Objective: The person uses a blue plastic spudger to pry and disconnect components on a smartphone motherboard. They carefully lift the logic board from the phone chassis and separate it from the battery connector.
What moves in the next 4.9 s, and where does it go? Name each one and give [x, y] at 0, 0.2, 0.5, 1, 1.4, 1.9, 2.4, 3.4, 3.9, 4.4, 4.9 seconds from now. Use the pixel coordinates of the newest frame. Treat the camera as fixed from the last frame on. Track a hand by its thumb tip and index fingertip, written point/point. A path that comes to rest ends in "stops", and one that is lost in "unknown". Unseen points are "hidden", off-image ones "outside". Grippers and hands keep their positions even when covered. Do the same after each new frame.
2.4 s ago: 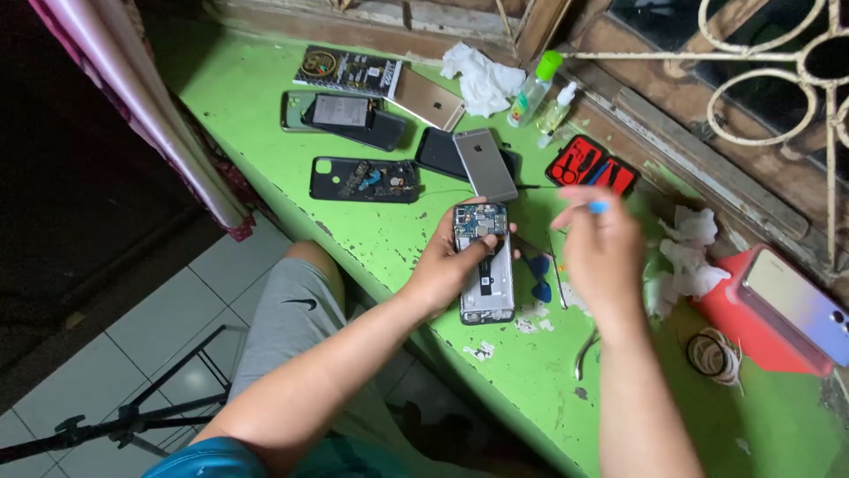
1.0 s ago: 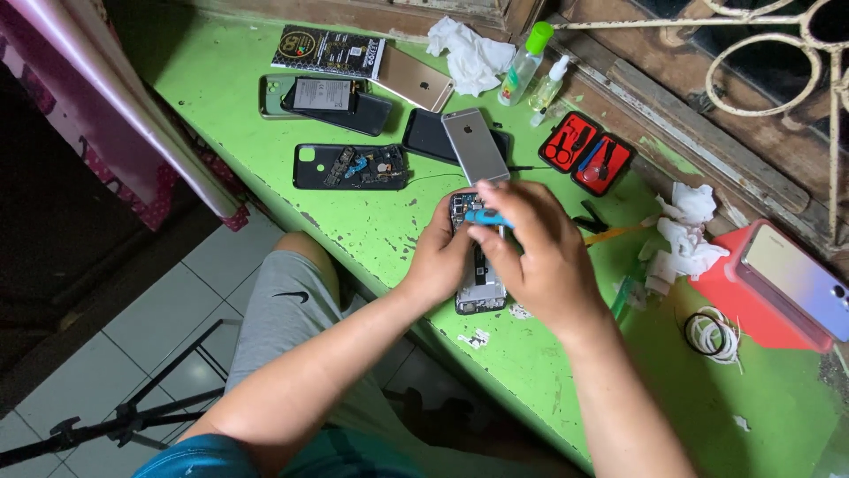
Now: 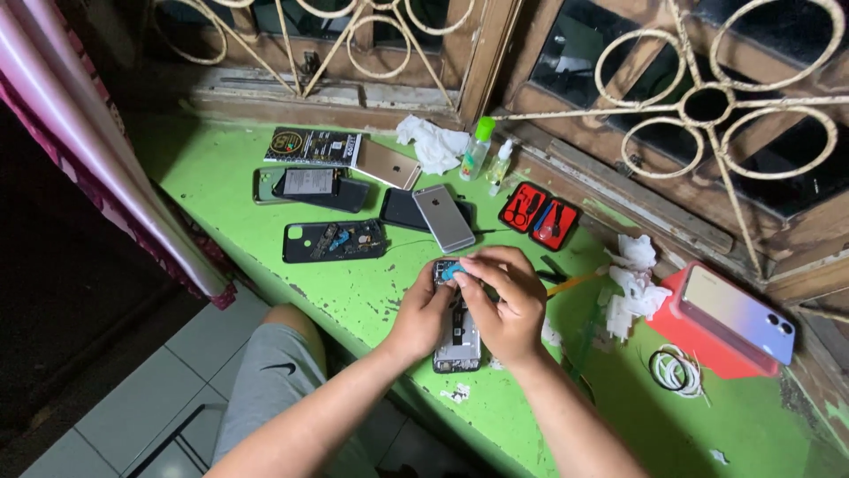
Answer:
opened smartphone with exposed motherboard: [456, 319] [456, 319] [457, 319] [455, 316] [459, 316] [449, 308] [443, 299] stops
light blue precision screwdriver: [451, 271] [456, 271] [454, 272] [453, 268] [459, 266] [460, 277] [450, 273] [441, 266] [433, 226] [439, 235] [450, 227]
left hand: [454, 284]/[461, 265] [453, 283]/[461, 265] [453, 280]/[461, 261] [453, 280]/[460, 262] [462, 283]/[466, 258] [448, 284]/[452, 248] [434, 272]/[437, 238] [435, 273]/[440, 239] [438, 265]/[441, 238] [439, 263]/[434, 233] [442, 263]/[434, 241]
right hand: [461, 274]/[463, 260] [468, 271]/[466, 253] [471, 272]/[468, 254] [465, 270]/[464, 248] [468, 269]/[467, 242] [466, 285]/[485, 257] [459, 273]/[470, 262] [438, 277]/[461, 240] [432, 238]/[445, 200] [443, 242]/[456, 222] [452, 241]/[473, 208]

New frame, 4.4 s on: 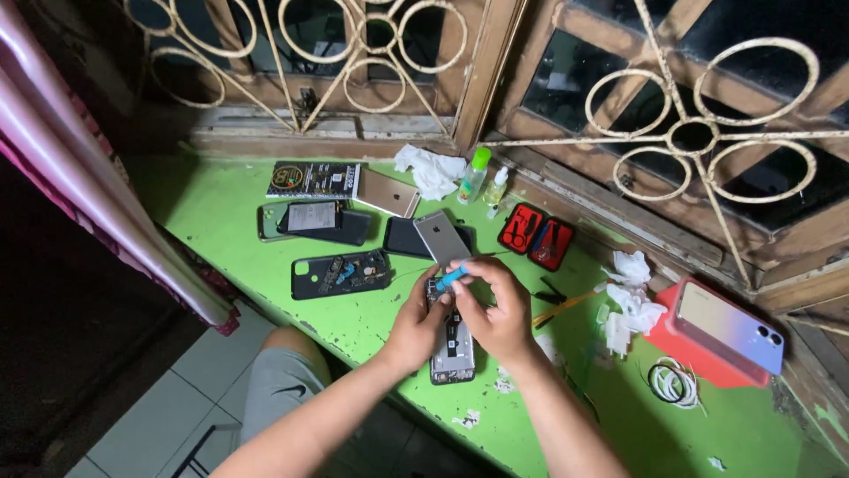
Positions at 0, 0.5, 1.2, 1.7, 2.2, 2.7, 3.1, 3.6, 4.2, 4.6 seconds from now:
opened smartphone with exposed motherboard: [451, 331] [452, 331] [446, 325] [449, 311] [458, 309] [446, 327] [445, 332] [444, 331] [446, 332] [451, 335]
light blue precision screwdriver: [448, 279] [458, 270] [489, 262] [484, 276] [496, 272] [534, 252] [530, 252] [482, 272] [465, 280] [456, 285]
left hand: [448, 298]/[441, 266] [450, 298]/[442, 276] [432, 287]/[441, 295] [418, 295]/[419, 292] [375, 275]/[372, 284] [436, 291]/[450, 266] [452, 316]/[451, 276] [456, 309]/[452, 278] [454, 304]/[447, 277] [459, 301]/[453, 274]
right hand: [453, 284]/[465, 267] [461, 281]/[480, 252] [490, 269]/[480, 256] [465, 283]/[473, 291] [475, 278]/[484, 289] [526, 262]/[509, 270] [525, 254]/[544, 222] [472, 279]/[502, 248] [458, 288]/[481, 260] [451, 289]/[458, 265]

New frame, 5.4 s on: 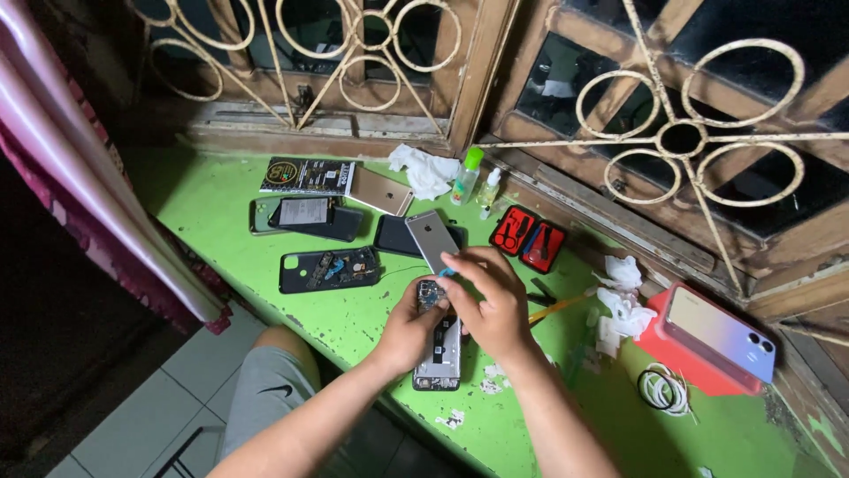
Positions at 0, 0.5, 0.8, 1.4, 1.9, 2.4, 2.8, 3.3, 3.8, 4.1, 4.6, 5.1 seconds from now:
right hand: [446, 276]/[445, 251] [455, 275]/[451, 246] [457, 269]/[454, 240] [445, 275]/[451, 243] [445, 279]/[447, 250] [445, 280]/[446, 253] [456, 276]/[447, 252] [448, 281]/[444, 255] [446, 280]/[445, 252] [454, 277]/[447, 254] [455, 274]/[453, 245] [459, 271]/[462, 240]

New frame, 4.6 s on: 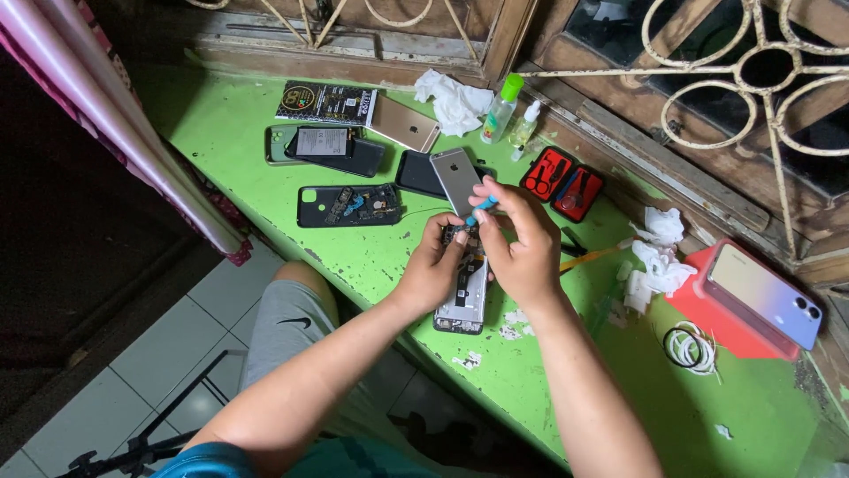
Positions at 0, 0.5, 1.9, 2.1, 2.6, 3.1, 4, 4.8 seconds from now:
opened smartphone with exposed motherboard: [463, 279] [463, 278] [471, 254] [471, 253] [456, 264] [454, 267] [451, 276] [452, 289]
light blue precision screwdriver: [480, 210] [486, 207] [508, 214] [510, 214] [511, 219] [515, 226] [526, 246] [526, 246]
left hand: [464, 241]/[464, 229] [470, 243]/[473, 229] [350, 210]/[348, 211] [354, 211]/[347, 211] [461, 263]/[466, 219] [455, 277]/[467, 213] [454, 256]/[467, 221] [451, 253]/[459, 232]
right hand: [485, 214]/[486, 181] [489, 211]/[496, 176] [471, 215]/[483, 198] [476, 212]/[485, 195] [484, 217]/[487, 198] [495, 226]/[486, 212] [513, 282]/[508, 268] [495, 283]/[504, 281]

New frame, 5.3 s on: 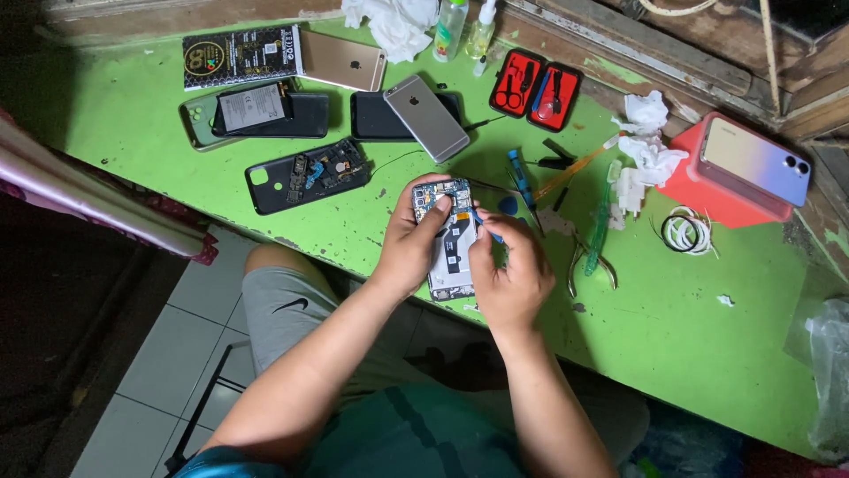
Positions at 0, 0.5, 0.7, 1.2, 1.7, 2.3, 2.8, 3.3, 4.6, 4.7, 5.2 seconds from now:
dark blue plastic spudger: [488, 227] [485, 222] [476, 238] [491, 224] [499, 215] [500, 211] [499, 214] [499, 215] [498, 218] [498, 218] [491, 216]
right hand: [488, 226]/[488, 220] [486, 224]/[486, 217] [478, 226]/[469, 222] [491, 228]/[489, 224] [500, 219]/[507, 217] [501, 213]/[507, 205] [500, 217]/[507, 209] [501, 220]/[508, 212] [499, 221]/[506, 211] [499, 221]/[506, 212] [491, 223]/[497, 213]

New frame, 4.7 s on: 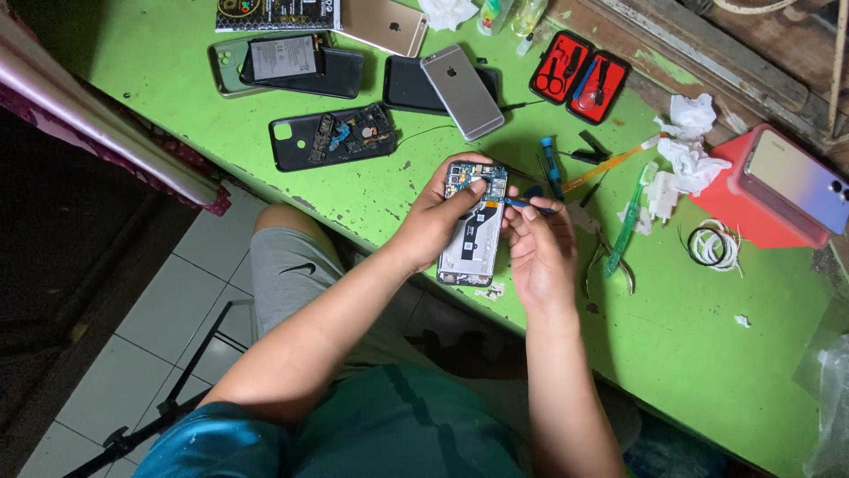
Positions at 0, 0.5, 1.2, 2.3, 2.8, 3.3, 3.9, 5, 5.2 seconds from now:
opened smartphone with exposed motherboard: [472, 224] [463, 218] [460, 215] [461, 218] [461, 219] [462, 218] [462, 217] [460, 216] [454, 211]
dark blue plastic spudger: [525, 206] [519, 203] [521, 203] [495, 131] [484, 142] [484, 143] [480, 136] [485, 130] [539, 112]
left hand: [481, 184]/[486, 158] [472, 175]/[491, 152] [465, 188]/[481, 170] [475, 193]/[484, 162] [474, 186]/[490, 176] [478, 183]/[489, 188] [481, 184]/[490, 193] [448, 135]/[490, 145] [440, 141]/[481, 145]
right hand: [528, 209]/[536, 200] [519, 210]/[527, 201] [526, 209]/[536, 199] [504, 128]/[491, 91] [494, 139]/[480, 106] [497, 136]/[484, 103] [489, 137]/[479, 97] [493, 121]/[489, 81] [544, 124]/[541, 80]

